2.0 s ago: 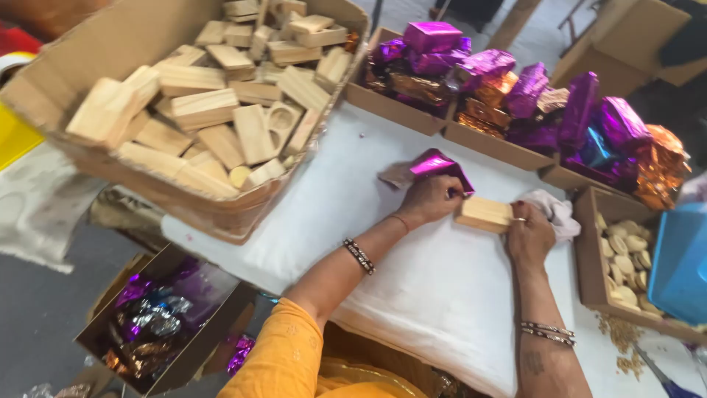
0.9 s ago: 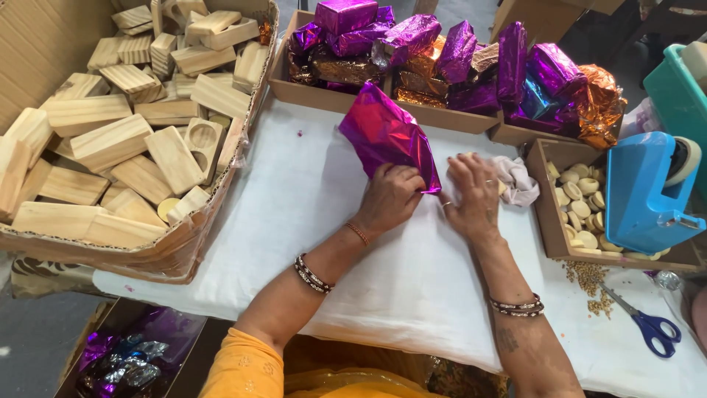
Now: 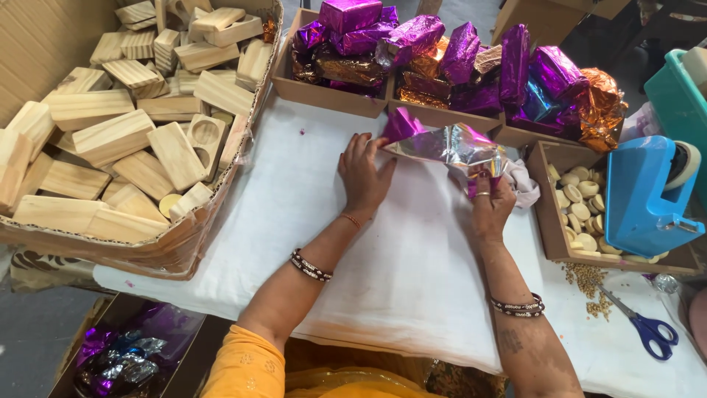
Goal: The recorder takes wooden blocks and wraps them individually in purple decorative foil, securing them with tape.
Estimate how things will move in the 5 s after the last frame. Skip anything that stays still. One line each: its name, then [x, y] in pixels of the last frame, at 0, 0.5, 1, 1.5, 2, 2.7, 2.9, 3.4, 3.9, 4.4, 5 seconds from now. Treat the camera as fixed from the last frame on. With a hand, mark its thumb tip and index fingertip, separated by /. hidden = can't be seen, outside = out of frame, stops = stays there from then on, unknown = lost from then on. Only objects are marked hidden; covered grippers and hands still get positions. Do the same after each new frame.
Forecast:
purple foil sheet with silver back: [447, 147] [438, 189] [432, 176] [455, 173] [430, 188] [420, 180] [419, 179] [417, 177] [415, 178] [401, 185] [403, 194]
left hand: [394, 164]/[384, 140] [395, 153]/[368, 128] [386, 149]/[389, 131] [436, 202]/[413, 136] [400, 180]/[389, 133] [422, 178]/[424, 165] [428, 192]/[426, 188] [428, 199]/[430, 193] [409, 188]/[410, 182] [396, 164]/[394, 152] [409, 179]/[410, 159]
right hand: [483, 173]/[476, 173] [493, 172]/[483, 169] [470, 175]/[462, 179] [484, 175]/[478, 172] [476, 176]/[505, 156] [412, 219]/[402, 209] [410, 224]/[403, 209] [411, 222]/[402, 202] [428, 187]/[427, 180] [418, 207]/[412, 192] [408, 211]/[419, 192]

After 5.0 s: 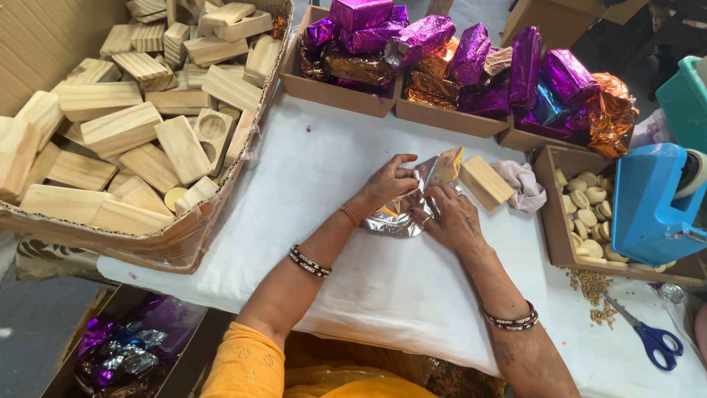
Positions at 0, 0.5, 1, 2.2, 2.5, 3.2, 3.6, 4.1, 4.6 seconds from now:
wooden block: [486, 182] [486, 182] [486, 182] [481, 183] [480, 182] [475, 171] [422, 190] [461, 182] [439, 187]
purple foil sheet with silver back: [410, 196] [405, 191] [402, 184] [395, 186] [394, 185] [406, 191] [399, 182] [408, 191] [428, 211]
left hand: [416, 180]/[417, 161] [374, 148]/[376, 121] [422, 208]/[421, 177] [412, 209]/[409, 177] [416, 208]/[408, 167] [424, 220]/[427, 198] [429, 223]/[439, 201] [407, 212]/[415, 198] [415, 195]/[418, 156]
right hand: [414, 213]/[426, 194] [413, 212]/[422, 192] [420, 214]/[426, 192] [487, 176]/[506, 164] [469, 193]/[494, 170] [457, 183]/[491, 164] [420, 204]/[435, 179] [453, 194]/[477, 174] [432, 201]/[451, 175]

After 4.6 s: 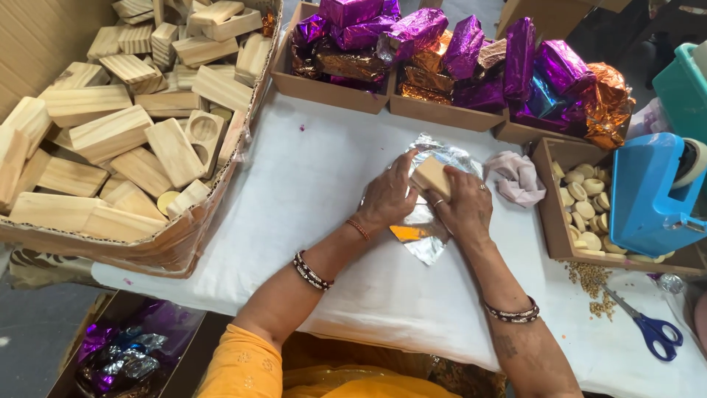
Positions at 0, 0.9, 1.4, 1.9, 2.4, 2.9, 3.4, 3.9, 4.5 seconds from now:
wooden block: [435, 180] [430, 182] [427, 189] [423, 186] [423, 187] [451, 171] [446, 162] [447, 161] [426, 175]
purple foil sheet with silver back: [425, 205] [430, 192] [422, 200] [418, 198] [421, 193] [423, 177] [416, 178] [401, 173] [396, 177]
left hand: [412, 189]/[414, 149] [422, 210]/[413, 143] [416, 205]/[421, 153] [408, 201]/[414, 153] [406, 204]/[416, 159] [409, 207]/[420, 193] [417, 214]/[416, 188] [428, 213]/[445, 193] [436, 229]/[441, 225]
right hand: [430, 195]/[448, 168] [428, 198]/[444, 168] [423, 206]/[432, 172] [430, 198]/[436, 174] [428, 207]/[439, 175] [452, 187]/[476, 168] [447, 181]/[471, 155] [450, 178]/[474, 158] [431, 187]/[448, 162]

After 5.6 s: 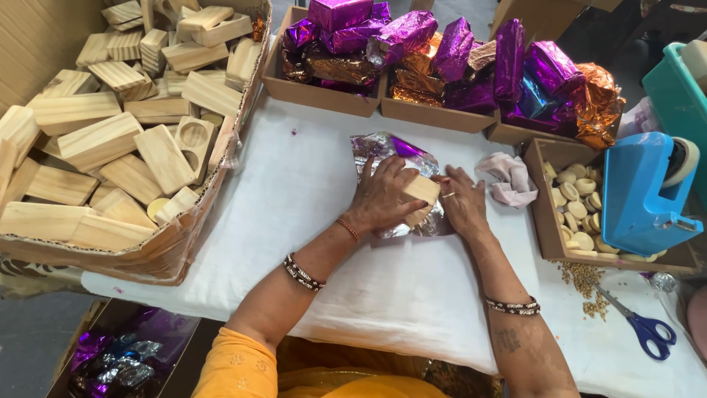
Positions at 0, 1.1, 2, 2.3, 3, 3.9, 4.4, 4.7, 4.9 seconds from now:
wooden block: [416, 195] [416, 191] [416, 193] [417, 192] [415, 189] [419, 186] [440, 171] [420, 181] [423, 183]
purple foil sheet with silver back: [403, 186] [401, 188] [400, 184] [400, 185] [412, 189] [411, 185] [419, 186] [418, 190] [418, 192]
left hand: [424, 207]/[415, 169] [424, 206]/[414, 171] [422, 207]/[416, 172] [421, 207]/[414, 171] [421, 205]/[413, 173] [415, 206]/[412, 156] [415, 207]/[414, 180] [417, 206]/[413, 151] [416, 207]/[411, 150]
right hand: [443, 181]/[434, 177] [442, 176]/[433, 178] [438, 180]/[427, 178] [436, 176]/[426, 173] [443, 172]/[439, 177] [418, 200]/[425, 173] [439, 185]/[455, 166] [424, 198]/[427, 172] [421, 200]/[437, 165]

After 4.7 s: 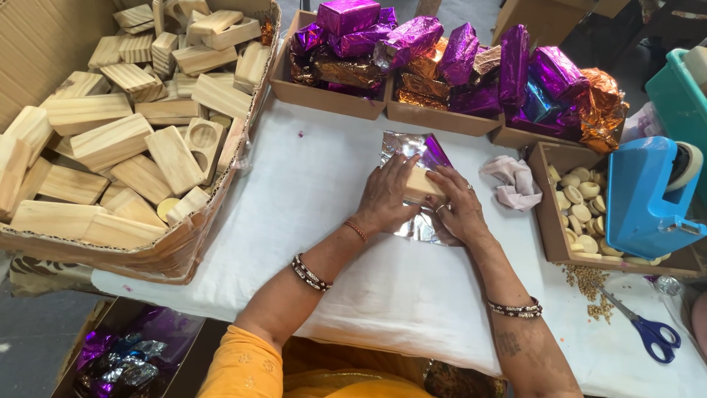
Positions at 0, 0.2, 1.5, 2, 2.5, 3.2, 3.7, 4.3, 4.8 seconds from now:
wooden block: [423, 184] [426, 185] [427, 182] [429, 183] [427, 188] [449, 169] [456, 160] [426, 177] [420, 185]
purple foil sheet with silver back: [421, 192] [421, 194] [424, 191] [421, 190] [421, 198] [418, 179] [408, 174] [411, 189] [413, 188]
left hand: [420, 208]/[416, 153] [419, 209]/[414, 153] [410, 198]/[415, 164] [419, 194]/[420, 172] [417, 204]/[416, 168] [403, 197]/[407, 160] [415, 209]/[423, 200] [434, 236]/[448, 229] [431, 234]/[443, 240]
right hand: [427, 200]/[430, 174] [424, 202]/[440, 168] [438, 199]/[436, 172] [435, 199]/[439, 172] [439, 195]/[440, 176] [453, 186]/[471, 173] [456, 179]/[478, 170] [434, 192]/[451, 174] [437, 187]/[442, 175]

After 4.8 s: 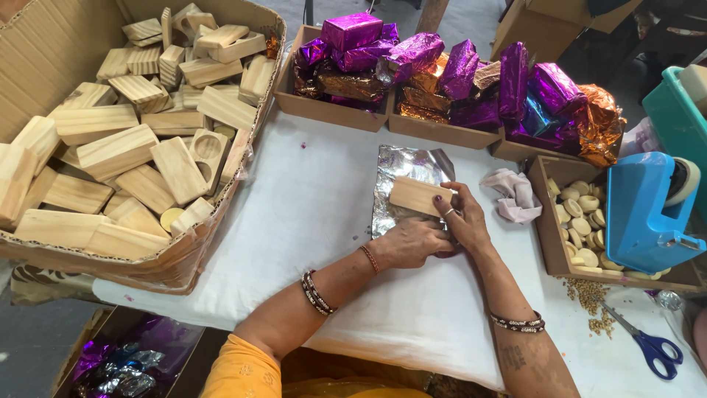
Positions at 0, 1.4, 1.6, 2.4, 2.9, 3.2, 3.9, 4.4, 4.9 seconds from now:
wooden block: [421, 197] [422, 190] [420, 190] [432, 188] [417, 183] [422, 182] hidden hidden hidden
purple foil sheet with silver back: [414, 200] [417, 203] [416, 203] [421, 181] [426, 184] [420, 187] [426, 194] [422, 192] [430, 195]
left hand: [432, 246]/[444, 252] [434, 230]/[431, 208] [433, 270]/[436, 242] [423, 196]/[422, 189] [420, 205]/[406, 171] [411, 206]/[404, 192] [410, 195]/[402, 193] [399, 179]/[394, 179] [429, 206]/[427, 192]
right hand: [438, 199]/[443, 186] [440, 205]/[440, 183] [438, 202]/[444, 182] [444, 214]/[447, 189] [458, 193]/[455, 185] stops

